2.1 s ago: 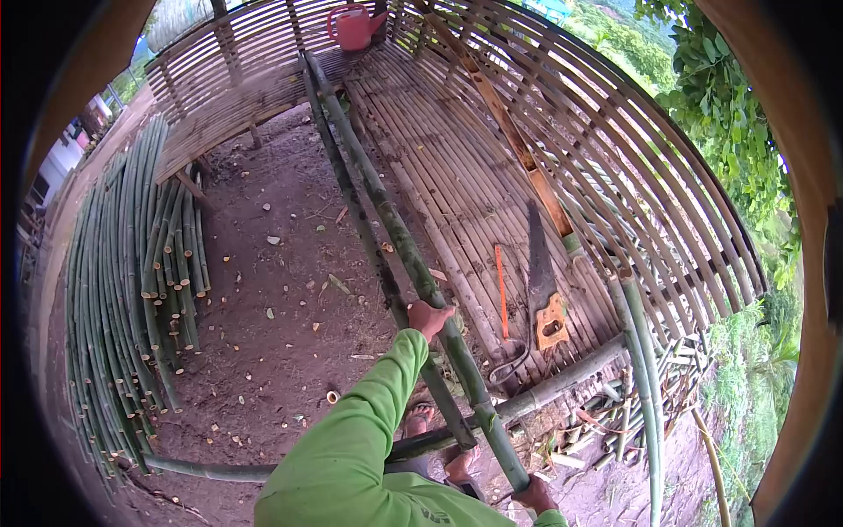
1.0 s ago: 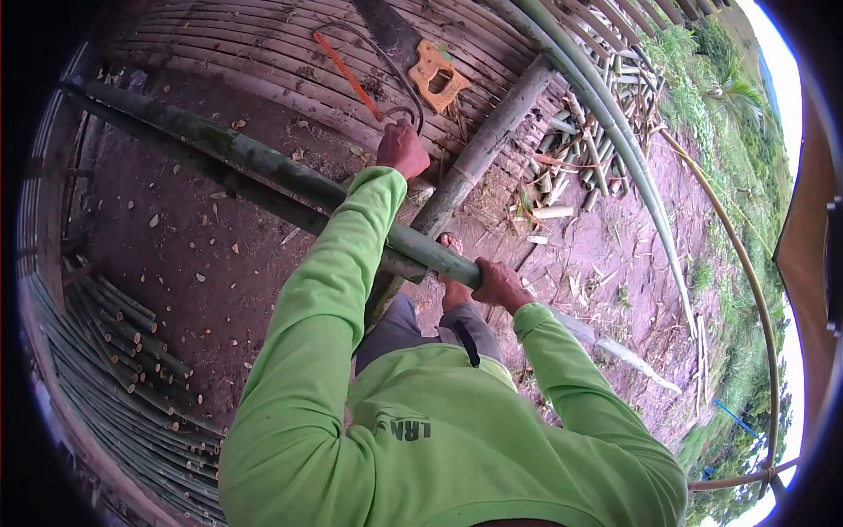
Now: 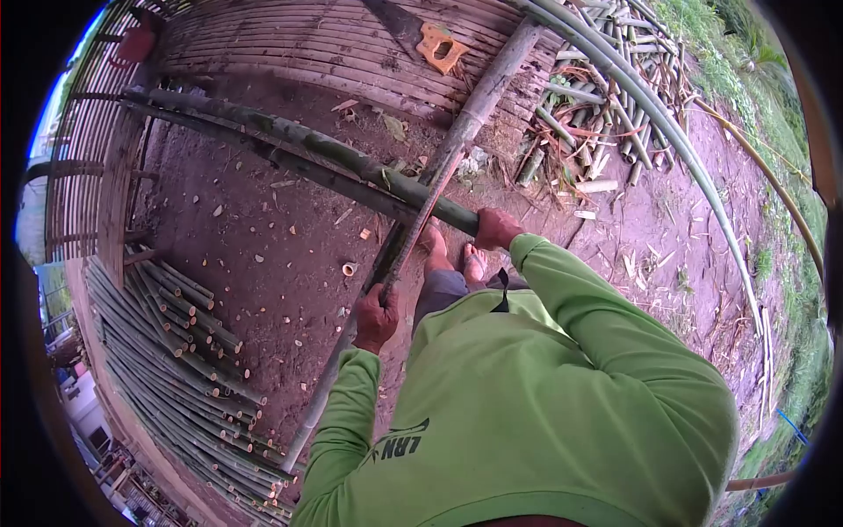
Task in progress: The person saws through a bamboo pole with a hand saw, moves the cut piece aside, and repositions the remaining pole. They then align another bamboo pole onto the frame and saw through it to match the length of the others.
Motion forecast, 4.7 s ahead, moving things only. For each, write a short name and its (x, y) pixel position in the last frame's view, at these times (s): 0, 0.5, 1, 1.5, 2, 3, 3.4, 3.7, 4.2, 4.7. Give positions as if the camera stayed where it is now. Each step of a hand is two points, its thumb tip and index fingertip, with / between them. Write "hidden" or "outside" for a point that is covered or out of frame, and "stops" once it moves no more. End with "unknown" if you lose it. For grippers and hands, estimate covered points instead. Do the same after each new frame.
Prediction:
bow saw with orange blade: (425, 213) (421, 223) (423, 217) (467, 246) (497, 231) (494, 266) (493, 275) (493, 277) (516, 231) (514, 245)
thick green bamboo pole: (316, 145) (315, 145) (329, 136) (348, 150) (357, 156) (352, 150) (373, 141) stops
left hand: (394, 287)/(388, 297) (395, 286)/(388, 296) (392, 288)/(385, 294) (432, 313)/(424, 319) (463, 287)/(455, 292) (468, 314)/(458, 317) (459, 335)/(451, 336) (463, 323)/(453, 325) (484, 271)/(472, 278) (485, 289)/(475, 291)
right hand: (483, 244)/(482, 227) (482, 243)/(484, 226) (491, 232)/(491, 219) (513, 257)/(512, 237) (497, 255)/(504, 240) (494, 257)/(495, 248) (502, 240)/(502, 233) stops

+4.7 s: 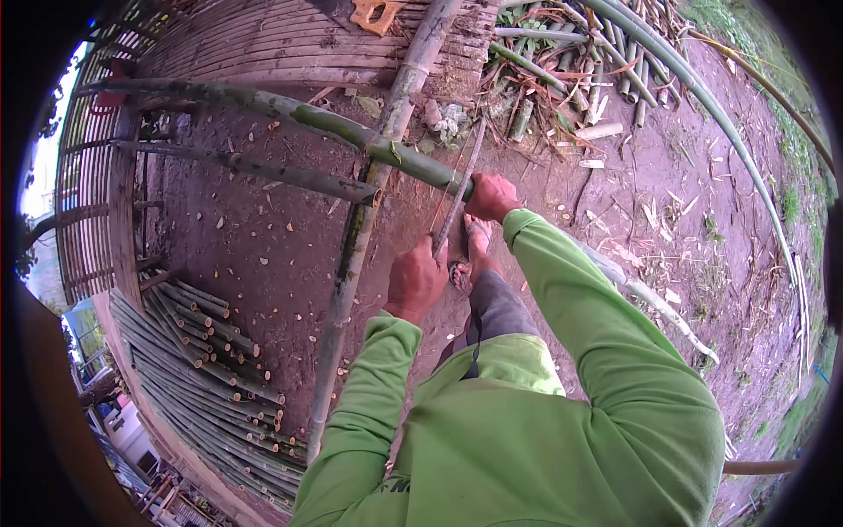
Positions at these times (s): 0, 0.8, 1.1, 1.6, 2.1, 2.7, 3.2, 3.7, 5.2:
bow saw with orange blade: (460, 191) (442, 239) (458, 191) (451, 199) (441, 205) (444, 183) (438, 217) (388, 281) (228, 285)
thick green bamboo pole: (303, 113) (292, 137) (293, 136) (298, 141) (296, 131) (294, 144) (297, 123) (275, 85) (275, 85)
slimmer green bamboo pole: hidden hidden hidden hidden hidden hidden hidden (514, 194) (226, 127)
left hand: (439, 251)/(431, 255) (432, 313)/(419, 310) (451, 230)/(441, 234) (444, 265)/(430, 262) (429, 277)/(419, 277) (434, 250)/(426, 253) (432, 291)/(423, 290) (371, 360)/(365, 372) (246, 339)/(260, 348)
right hand: (473, 201)/(473, 191) (468, 210)/(469, 200) (468, 210)/(470, 198) (468, 208)/(472, 197) (471, 190)/(475, 178) (465, 195)/(469, 182) (480, 177)/(482, 159) (504, 215)/(504, 180) (405, 197)/(419, 170)

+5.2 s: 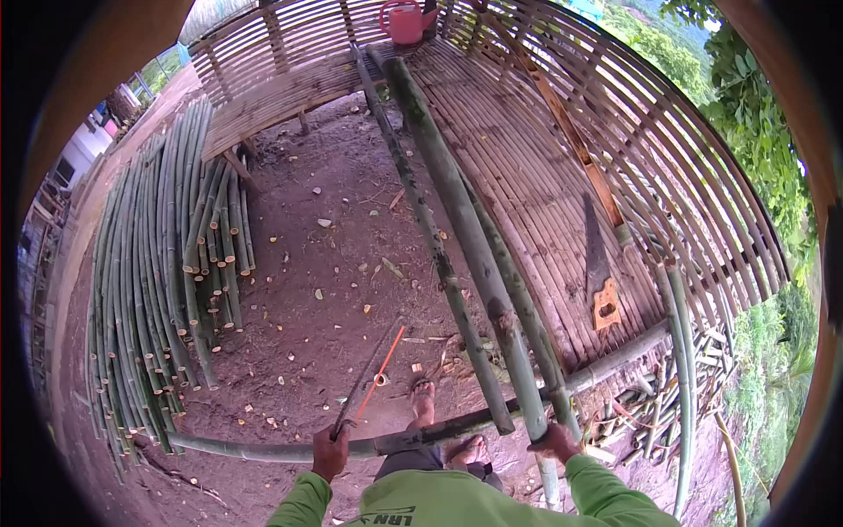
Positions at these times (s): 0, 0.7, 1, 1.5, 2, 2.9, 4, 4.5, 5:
bow saw with orange blade: (373, 374) (328, 365) (338, 380) (374, 423) (412, 431) (481, 466) (503, 482) (524, 473) (534, 473)
slimmer green bamboo pole: (474, 250) (438, 203) (447, 212) (464, 230) (489, 286) (485, 334) (499, 366) (509, 384) (522, 385)
left hand: (347, 427)/(347, 440) (317, 418)/(318, 428) (327, 428)/(324, 439) (365, 474)/(360, 485) (383, 496)/(376, 508) (431, 493)/(418, 491) (455, 503)/(446, 500) (480, 494)/(472, 494) (496, 494)/(486, 496)
right hand: (527, 449)/(541, 439) (503, 380)/(527, 354) (493, 346)/(511, 327) (515, 377)/(530, 354) (509, 368)/(516, 360) (522, 432)/(521, 434) (509, 469)/(521, 465) (519, 472)/(521, 467) (519, 474)/(521, 468)

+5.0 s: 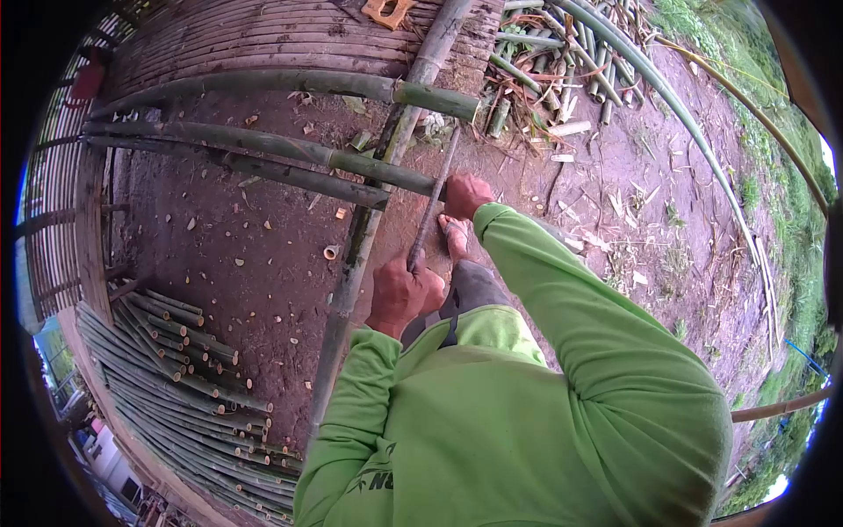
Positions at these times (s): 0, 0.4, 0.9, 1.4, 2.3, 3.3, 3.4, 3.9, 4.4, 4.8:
bow saw with orange blade: (436, 195) (429, 191) (439, 199) (421, 244) (425, 221) (430, 212) (440, 187) (422, 291) (394, 278) (389, 65)
slimmer green bamboo pole: (274, 145) (274, 144) (283, 140) (265, 150) (259, 170) (273, 157) (257, 131) stops
thin pale bamboo offcut: hidden hidden hidden hidden hidden hidden (459, 221) (690, 119) hidden hidden
left hand: (419, 255)/(414, 265) (411, 242)/(408, 252) (431, 244)/(420, 255) (409, 312)/(400, 317) (416, 279)/(409, 283) (419, 266)/(409, 269) (435, 231)/(426, 237) (403, 346)/(389, 349) (398, 380)/(399, 393) (401, 141)/(415, 162)
right hand: (459, 207)/(457, 200) (456, 199)/(458, 191) (452, 210)/(451, 204) (452, 211)/(453, 205) (448, 212)/(451, 204) (448, 219)/(454, 211) (460, 229)/(464, 222) (644, 82)/(644, 75) (517, 148)/(517, 124) (484, 205)/(468, 164)

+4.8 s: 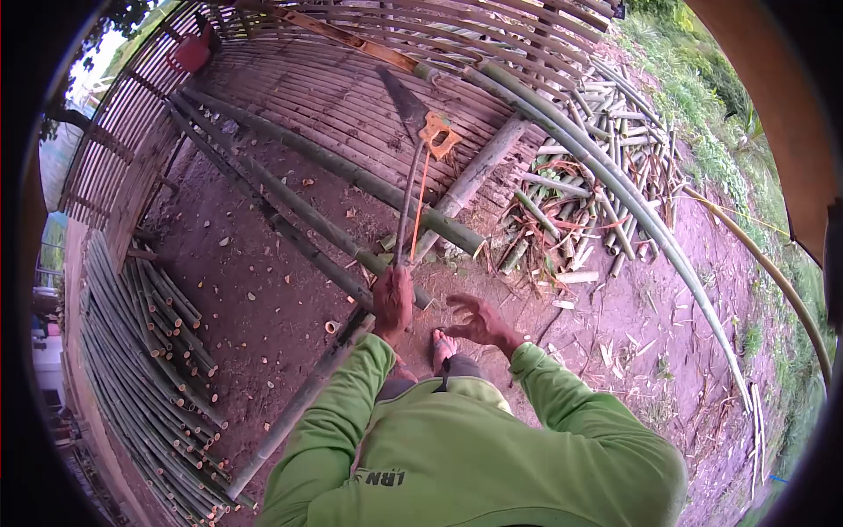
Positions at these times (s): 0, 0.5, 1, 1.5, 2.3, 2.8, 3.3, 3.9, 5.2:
bow saw with orange blade: (412, 204) (457, 130) (459, 155) stops
thick green bamboo pole: (342, 169) (342, 169) (317, 156) (272, 180) (222, 164) (247, 187) (219, 270) (178, 389) (135, 482)
slimmer green bamboo pole: (310, 215) (310, 215) (310, 215) (310, 215) (201, 183) (213, 212) (186, 313) (163, 422) (129, 492)
left hand: (398, 270)/(404, 287) (408, 299)/(389, 274) (363, 417)/(358, 414) (355, 375)/(351, 371) (274, 238)/(309, 242) (308, 256)/(342, 231) (284, 326)/(317, 298) (199, 417)/(199, 390) outside
right hand: (450, 333)/(449, 297) (494, 198)/(491, 190) (461, 239)/(468, 211) (407, 322)/(413, 260) (420, 347)/(433, 284) (550, 417)/(567, 372) (545, 407)/(548, 364) (396, 404)/(365, 364) (262, 395)/(266, 370)

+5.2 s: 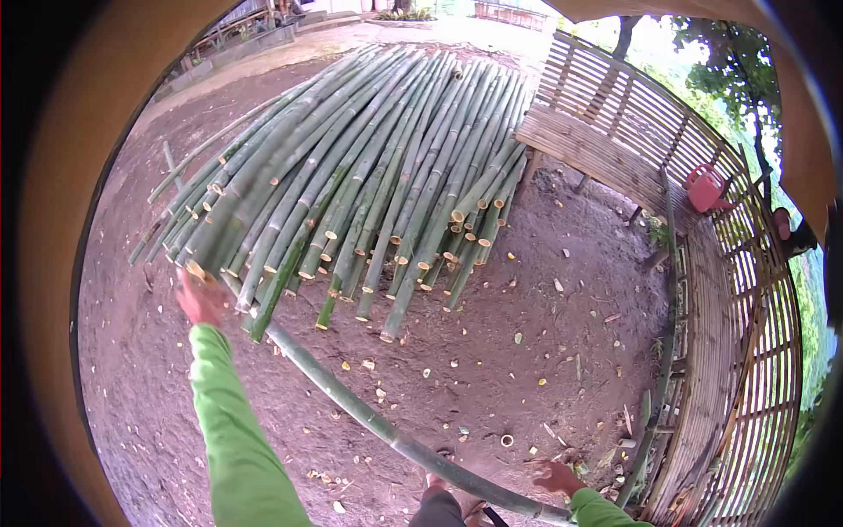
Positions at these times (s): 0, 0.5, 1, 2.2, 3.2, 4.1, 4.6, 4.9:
long green bamboo pole: outside outside outside outside outside (692, 490) (667, 500) (661, 501)
left hand: (181, 269)/(191, 274) (472, 515)/(465, 509) outside outside outside outside outside outside
right hand: (531, 484)/(543, 469) (535, 506)/(544, 496) outside outside outside (705, 497)/(716, 491) outside outside

